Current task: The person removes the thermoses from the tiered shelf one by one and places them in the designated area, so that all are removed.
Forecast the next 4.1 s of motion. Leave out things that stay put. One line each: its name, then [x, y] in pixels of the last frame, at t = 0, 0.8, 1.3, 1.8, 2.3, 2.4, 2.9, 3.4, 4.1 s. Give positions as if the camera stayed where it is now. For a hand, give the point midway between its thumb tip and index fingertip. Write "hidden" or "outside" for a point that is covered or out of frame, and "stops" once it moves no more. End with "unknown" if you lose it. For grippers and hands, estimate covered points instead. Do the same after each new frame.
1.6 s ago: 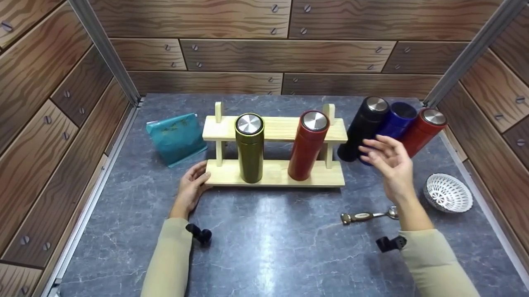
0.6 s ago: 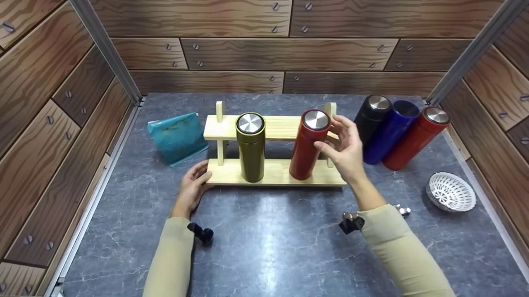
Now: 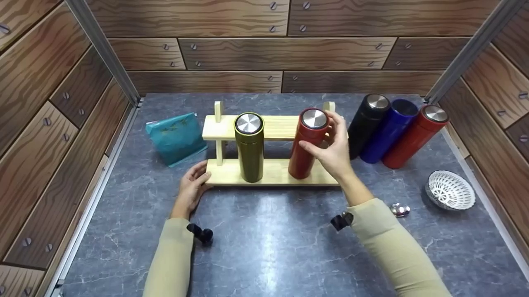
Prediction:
red thermos with silver lid: [307, 144] [321, 153] [341, 155] [363, 155] [376, 156] [375, 156] [367, 153] stops
right hand: [319, 133] [336, 139] [356, 143] [380, 144] [394, 145] [392, 145] [383, 142] [384, 143] [392, 151]

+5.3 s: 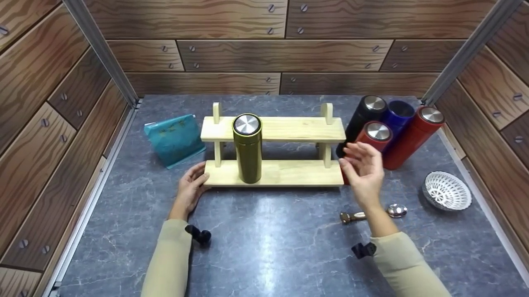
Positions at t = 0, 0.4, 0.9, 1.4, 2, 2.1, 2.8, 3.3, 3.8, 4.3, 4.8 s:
olive-gold thermos with silver lid: [248, 149] [248, 149] [248, 149] [248, 149] [248, 149] [248, 149] [251, 149] [259, 151] [274, 152] [293, 155] [311, 158]
right hand: [354, 156] [330, 154] [304, 146] [283, 142] [263, 137] [261, 139] [258, 139] [267, 139] [283, 140] [304, 143] [323, 146]

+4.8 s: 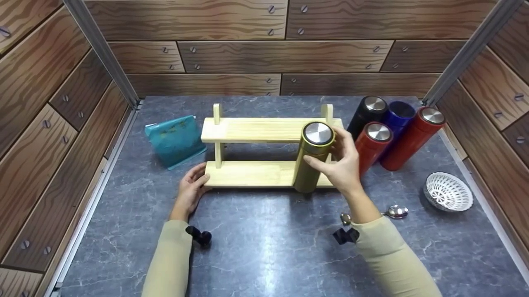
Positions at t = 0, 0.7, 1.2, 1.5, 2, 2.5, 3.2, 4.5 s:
olive-gold thermos with silver lid: [312, 158] [335, 162] [353, 169] [365, 173] [386, 177] [397, 175] [398, 166] [394, 161]
right hand: [324, 147] [349, 152] [371, 159] [383, 163] [405, 167] [418, 163] [416, 154] [413, 151]

